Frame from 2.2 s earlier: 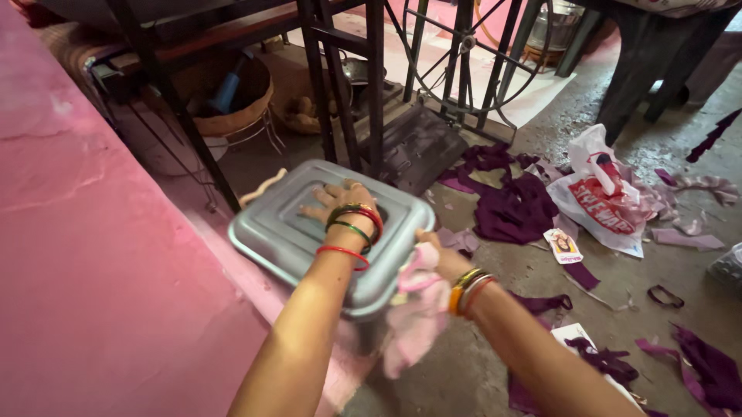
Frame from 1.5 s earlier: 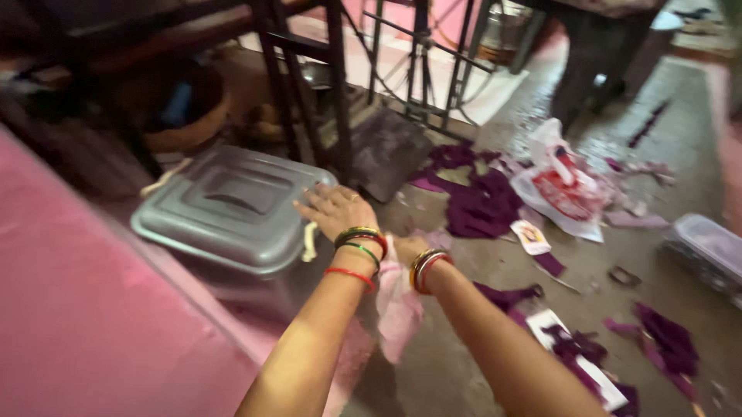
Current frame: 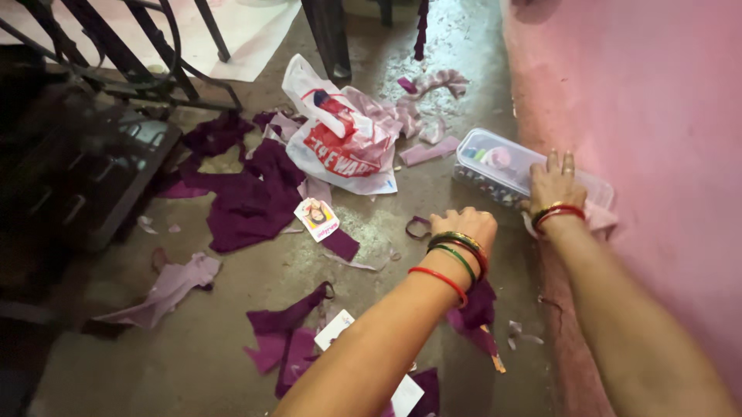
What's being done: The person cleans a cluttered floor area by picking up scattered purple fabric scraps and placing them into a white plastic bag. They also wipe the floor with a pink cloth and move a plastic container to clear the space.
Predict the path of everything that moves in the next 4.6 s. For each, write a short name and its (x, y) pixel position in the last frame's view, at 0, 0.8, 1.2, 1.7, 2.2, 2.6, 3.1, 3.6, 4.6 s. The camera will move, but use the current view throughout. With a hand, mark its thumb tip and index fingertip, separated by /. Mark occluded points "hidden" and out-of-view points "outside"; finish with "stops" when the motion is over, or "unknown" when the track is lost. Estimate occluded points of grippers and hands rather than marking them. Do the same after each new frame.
clear plastic box: (527, 176) (503, 226) (428, 263) outside outside outside outside outside outside
pink wiping cloth: (594, 220) (529, 287) (483, 317) (209, 410) outside outside outside (58, 392) (229, 267)
left hand: (480, 247)/(477, 224) (430, 257)/(428, 219) (373, 228)/(333, 221) outside outside outside outside outside (181, 301)/(192, 287)
right hand: (519, 206)/(535, 166) (506, 245)/(519, 206) (460, 268)/(460, 234) (141, 351)/(119, 301) outside outside outside outside (246, 289)/(253, 282)

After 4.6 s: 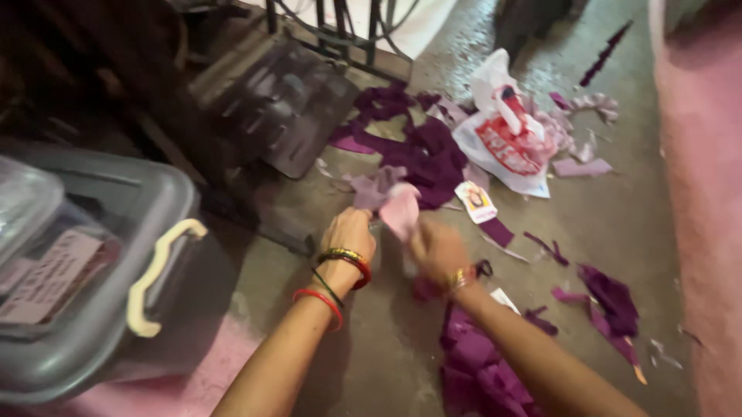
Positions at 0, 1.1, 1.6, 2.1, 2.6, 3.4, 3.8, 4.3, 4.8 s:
pink wiping cloth: (400, 212) (496, 282) outside (639, 293) (558, 266) (701, 338) (555, 213) (556, 193) (504, 193)
bunch of magenta fabric scraps: (481, 365) (564, 290) (596, 270) (583, 260) (560, 233) (558, 227) (515, 221) (448, 220) (428, 219)
left hand: (363, 229)/(370, 220) (467, 271)/(467, 258) (511, 318)/(509, 314) (535, 303)/(533, 287) (522, 280)/(522, 251) (489, 267)/(503, 254) (471, 258)/(480, 242) (435, 253)/(434, 223) (483, 192)/(473, 181)
right hand: (414, 235)/(417, 231) (523, 321)/(502, 299) outside (677, 328)/(682, 308) (546, 281)/(543, 280) (652, 292)/(664, 276) (542, 244)/(545, 228) (562, 213)/(570, 194) (531, 194)/(518, 180)

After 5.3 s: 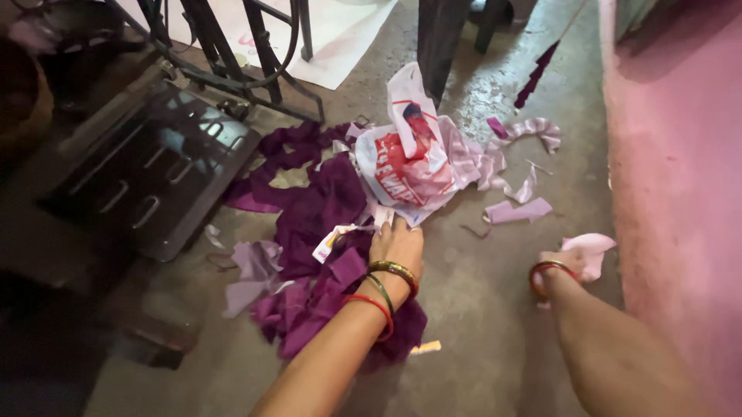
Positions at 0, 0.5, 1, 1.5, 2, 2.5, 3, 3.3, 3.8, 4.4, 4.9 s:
pink wiping cloth: (587, 255) (545, 176) (475, 167) (496, 131) (422, 173) (443, 229) (409, 258) (402, 194) (373, 139) (364, 170) (387, 164)
white plastic bag with red print: (406, 156) (412, 152) (399, 146) (370, 184) (315, 143) (291, 170) (325, 166) (292, 183) (289, 211) (285, 211) (240, 167)
bunch of lilac satin scraps: (493, 164) (493, 164) (452, 165) (437, 249) (437, 249) (370, 255) (368, 249) (356, 256) stops
left hand: (412, 257)/(413, 238) (417, 232)/(417, 216) (433, 201)/(440, 180) (400, 210)/(393, 189) (336, 194)/(328, 187) (301, 210)/(298, 217) (305, 225)/(303, 188) (257, 236)/(259, 207) (248, 221)/(228, 232) (228, 242)/(218, 230) (158, 195)/(161, 183)
right hand: (543, 251)/(549, 242) (565, 186)/(564, 177) (473, 186)/(460, 179) (480, 172)/(481, 161) (430, 178)/(423, 168) (441, 220)/(446, 222) (379, 225)/(386, 224) (365, 173)/(373, 180) (375, 148)/(375, 136) (343, 151)/(346, 146) (389, 124)/(391, 125)

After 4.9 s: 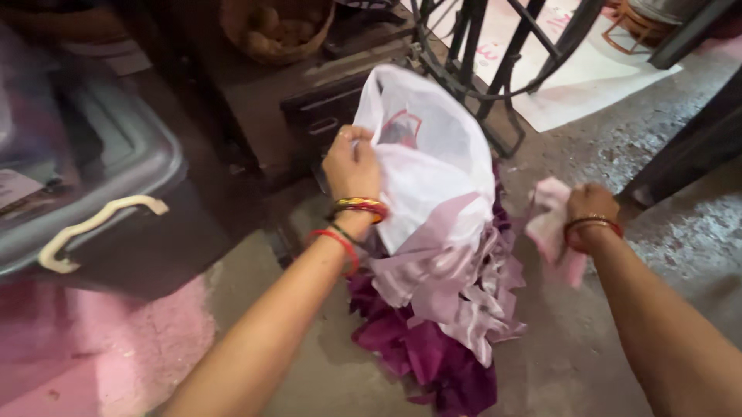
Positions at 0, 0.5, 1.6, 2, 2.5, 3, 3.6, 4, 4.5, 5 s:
pink wiping cloth: (553, 229) (524, 266) (536, 254) stops
white plastic bag with red print: (423, 156) (407, 148) (419, 158) (424, 197) (413, 208) (380, 209) (389, 202) (381, 190) (399, 195) (402, 208)
large dark purple fabric scrap: (489, 156) (489, 156) (489, 156) (489, 156) (502, 217) (479, 189) hidden hidden hidden hidden
bunch of lilac satin scraps: (458, 284) (458, 284) (481, 275) (472, 310) (475, 317) stops
left hand: (360, 145)/(367, 138) (392, 133)/(374, 101) (375, 175)/(365, 112) (391, 206)/(399, 141) (414, 212)/(429, 153) (411, 222)/(439, 173) (416, 209)/(437, 165) (346, 165)/(336, 123) (373, 186)/(361, 140) (381, 193)/(371, 141)
right hand: (570, 190)/(571, 192) (475, 222)/(473, 212) (479, 184)/(489, 184) (458, 254)/(456, 248) (521, 191)/(512, 155) (407, 199)/(407, 164) (382, 207)/(372, 189) (471, 171)/(465, 166) (431, 225)/(424, 213) (455, 278)/(461, 255)

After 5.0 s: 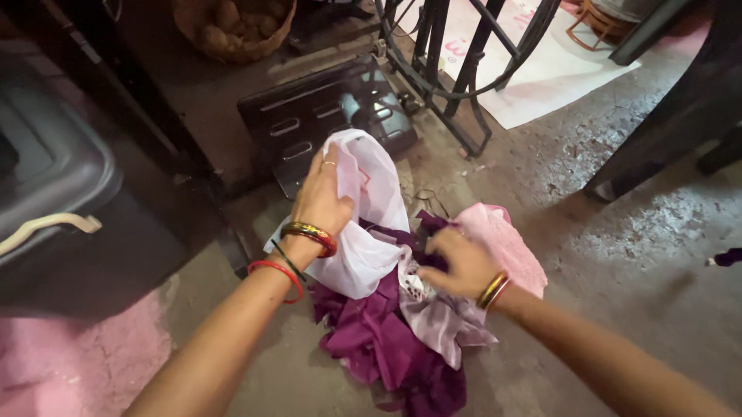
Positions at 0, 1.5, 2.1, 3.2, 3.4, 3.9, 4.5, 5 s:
white plastic bag with red print: (357, 214) (260, 278) (260, 278) (334, 197) (330, 178) (334, 203) (345, 218) (338, 219)
small printed packet: (413, 283) (138, 150) (6, 164) stops
bunch of magenta fabric scraps: (383, 345) (383, 345) (383, 345) (383, 345) (383, 345) (395, 328) (399, 331) (399, 354)
bunch of lilac satin scraps: (446, 322) (446, 322) hidden (452, 312) (434, 304) (451, 294) hidden hidden
left hand: (342, 195)/(330, 140) (141, 204)/(113, 148) (118, 210)/(96, 176) (331, 206)/(334, 201) (323, 189)/(323, 188) (336, 223)/(337, 215) (367, 226)/(361, 213) (348, 193)/(365, 155)
right hand: (424, 279)/(430, 255) (168, 162)/(153, 149) (120, 208)/(71, 165) (420, 253)/(417, 241) (396, 271)/(399, 249) (417, 242)/(407, 233) (430, 254)/(418, 237) (390, 164)/(377, 161)

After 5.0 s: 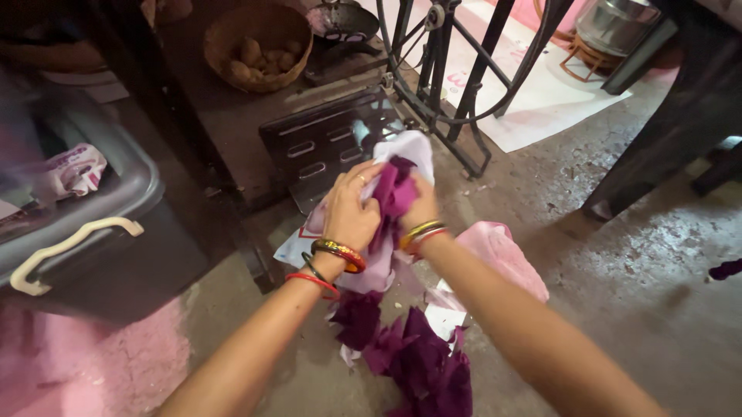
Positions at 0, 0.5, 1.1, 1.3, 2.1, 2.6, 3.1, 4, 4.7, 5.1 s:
white plastic bag with red print: (359, 220) (371, 228) (361, 248) (364, 247) (372, 244) (343, 268) (343, 268) (358, 249) (375, 199) (366, 187)
long white sticker card: (444, 315) (444, 315) (446, 311) (455, 296) (481, 174) (250, 157) (83, 153) hidden (175, 331) (175, 331)
left hand: (365, 202)/(381, 168) (382, 222)/(356, 170) (396, 247)/(388, 195) (397, 246)/(393, 196) (410, 227)/(405, 185) (284, 209)/(279, 179) (118, 196)/(63, 181) (406, 284)/(406, 237) (346, 188)/(336, 184) (330, 169)/(319, 167)
right hand: (400, 179)/(389, 176) (451, 211)/(432, 202) (457, 277)/(460, 270) (469, 232)/(474, 231) (506, 148)/(496, 137) (351, 152)/(340, 138) (147, 181)/(144, 142) (423, 212)/(419, 198) (430, 324)/(410, 287) (421, 330)/(400, 317)

